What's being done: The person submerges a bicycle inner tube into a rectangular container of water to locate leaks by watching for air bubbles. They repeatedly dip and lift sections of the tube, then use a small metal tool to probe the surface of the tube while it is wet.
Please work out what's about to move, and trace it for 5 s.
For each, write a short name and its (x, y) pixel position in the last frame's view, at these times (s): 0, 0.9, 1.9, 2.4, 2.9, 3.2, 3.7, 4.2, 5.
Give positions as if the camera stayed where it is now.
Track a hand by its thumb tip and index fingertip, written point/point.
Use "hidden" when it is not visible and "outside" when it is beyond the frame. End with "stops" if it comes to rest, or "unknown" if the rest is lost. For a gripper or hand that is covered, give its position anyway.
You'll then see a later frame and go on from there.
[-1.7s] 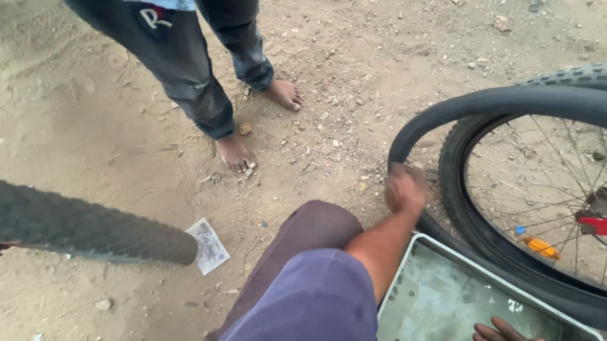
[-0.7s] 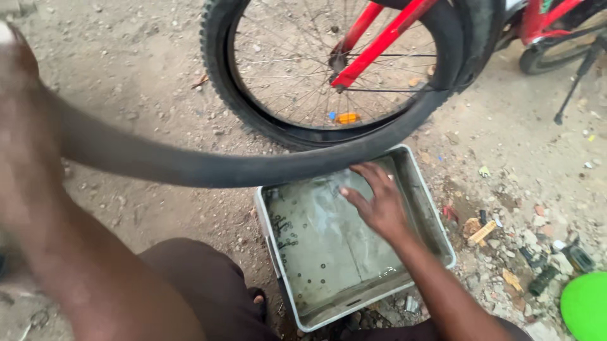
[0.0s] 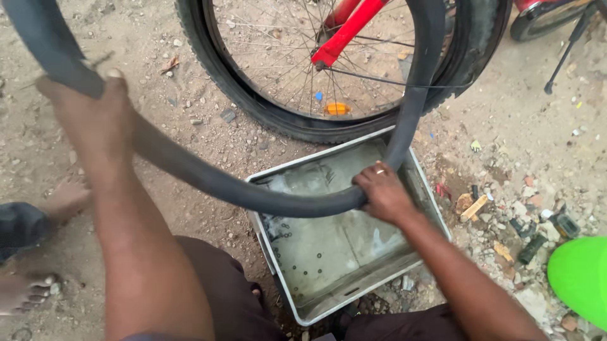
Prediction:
black bicycle inner tube: (256, 199) (294, 222) (309, 211) (308, 224) (309, 227) (304, 227) (312, 218) (313, 219) (307, 228)
left hand: (114, 82)/(53, 67) (269, 228)/(283, 205) (283, 224)/(283, 215) (284, 233)/(286, 227) (290, 246)/(290, 218) (280, 238)/(283, 221) (284, 228)/(284, 218) (285, 228)/(286, 218) (287, 233)/(289, 225)
right hand: (363, 209)/(354, 185) (376, 182)/(372, 172) (370, 193)/(366, 172) (367, 200)/(366, 179) (372, 193)/(365, 186) (370, 193)/(363, 184) (367, 195)/(363, 184) (370, 197)/(362, 185) (372, 200)/(365, 194)

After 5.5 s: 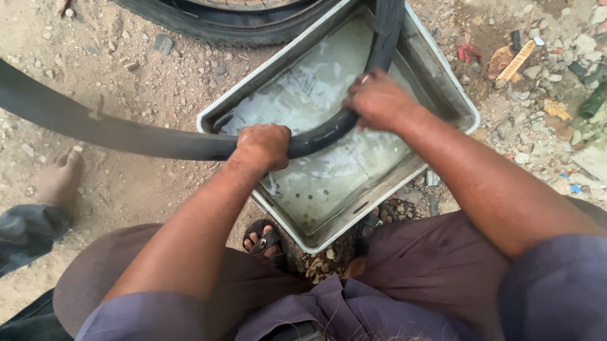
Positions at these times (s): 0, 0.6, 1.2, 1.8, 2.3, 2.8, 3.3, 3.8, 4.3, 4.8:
black bicycle inner tube: (303, 144) (317, 123) (315, 119) (316, 124) (310, 128) (305, 125) (315, 130) (317, 131) (316, 141) (251, 137)
left hand: (278, 157)/(282, 143) (285, 137)/(299, 99) (274, 123)/(279, 119) (275, 135)/(278, 124) (274, 141)/(278, 116) (272, 146)/(272, 102) (260, 129)/(268, 126) (268, 129)/(272, 128) (268, 134)/(270, 135) (323, 137)/(335, 78)
right hand: (360, 128)/(350, 110) (398, 117)/(405, 88) (377, 120)/(396, 105) (380, 124)/(391, 107) (373, 141)/(366, 114) (366, 130)/(338, 106) (406, 126)/(379, 106) (391, 134)/(369, 110) (403, 134)/(375, 112) (360, 147)/(359, 124)

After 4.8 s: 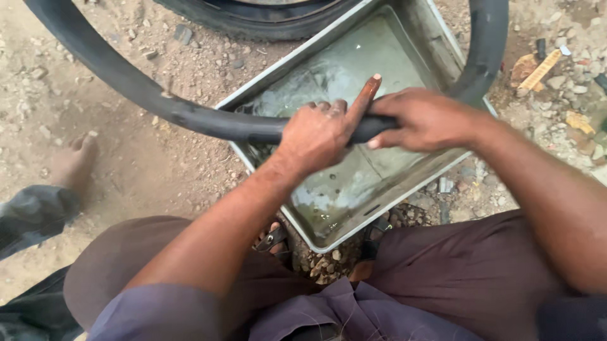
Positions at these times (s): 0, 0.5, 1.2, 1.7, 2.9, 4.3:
black bicycle inner tube: (270, 131) (265, 134) (331, 127) (335, 125) (329, 131) (339, 142)
left hand: (342, 135)/(360, 76) (325, 148)/(348, 95) (279, 126)/(281, 125) (284, 130)/(285, 128) (233, 116)/(234, 107) (283, 128)/(283, 126)
right hand: (380, 147)/(379, 124) (384, 149)/(374, 118) (418, 129)/(402, 106) (410, 131)/(402, 111) (442, 130)/(425, 106) (485, 136)/(462, 112)

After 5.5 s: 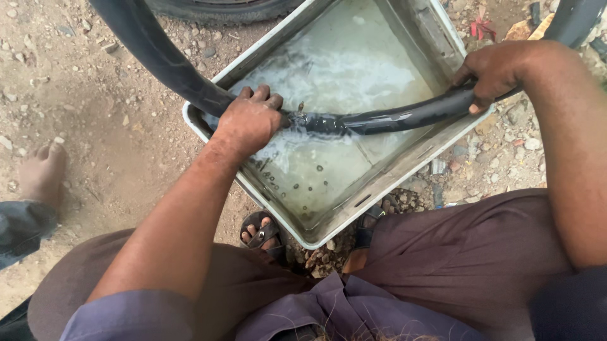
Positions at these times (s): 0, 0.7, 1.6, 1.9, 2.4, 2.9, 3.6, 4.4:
black bicycle inner tube: (327, 124) (317, 122) (309, 116) (300, 114) (305, 112) (318, 126) (331, 119) (301, 82)
left hand: (274, 127)/(277, 128) (257, 96)/(260, 100) (284, 119)/(289, 113) (276, 118)/(280, 105) (276, 117)/(281, 106) (300, 150)/(294, 121) (314, 142)/(312, 100) (268, 106)/(266, 63)
right hand: (478, 113)/(457, 84) (453, 98)/(432, 72) (389, 108)/(374, 77) (382, 102)/(371, 75) (379, 103)/(372, 80) (388, 110)/(379, 88) (368, 126)/(358, 99) (330, 118)/(335, 98)

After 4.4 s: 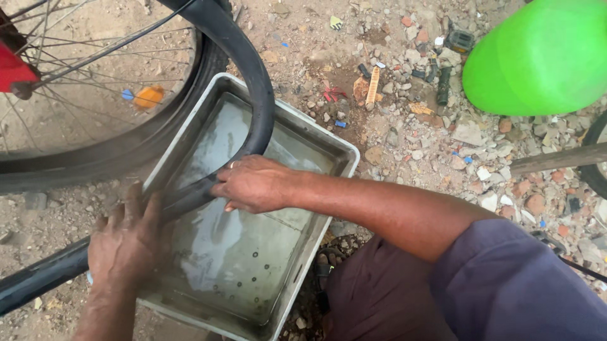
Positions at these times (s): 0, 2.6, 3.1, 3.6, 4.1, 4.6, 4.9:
black bicycle inner tube: (194, 195) hidden (246, 100) (195, 107) (206, 192) (189, 198) (200, 188)

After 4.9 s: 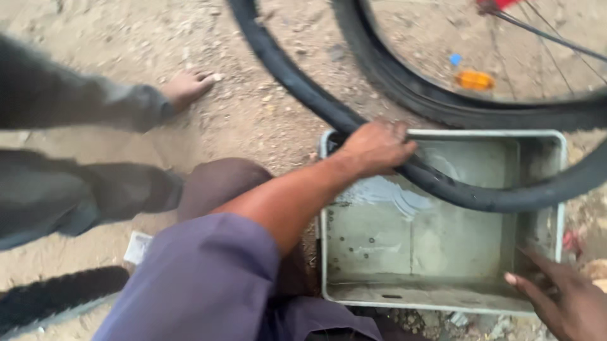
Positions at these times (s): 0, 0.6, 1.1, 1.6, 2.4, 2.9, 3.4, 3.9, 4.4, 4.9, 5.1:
black bicycle inner tube: (417, 173) (402, 143) (396, 147) (368, 147) (365, 147) (400, 151) (400, 152) (382, 149) (381, 152) (374, 152) (373, 152)
small thin probing tool: hidden hidden hidden hidden hidden hidden hidden hidden (568, 251) (589, 275) (579, 282)
left hand: (399, 160)/(406, 146) (379, 120)/(378, 114) (373, 130)/(375, 123) (348, 149)/(347, 114) (330, 111)/(327, 117) (393, 115)/(349, 118) (390, 114)/(348, 117) (377, 122)/(370, 128) (369, 121)/(365, 127) (363, 123)/(362, 130) (362, 125)/(361, 131)
right hand: (510, 278)/(524, 249) (498, 256)/(510, 224) (497, 256)/(512, 228) (472, 285)/(488, 251) (476, 289)/(489, 253) (483, 267)/(495, 242) (487, 270)/(497, 245) (487, 269)/(502, 249) (600, 262)/(592, 245) outside outside

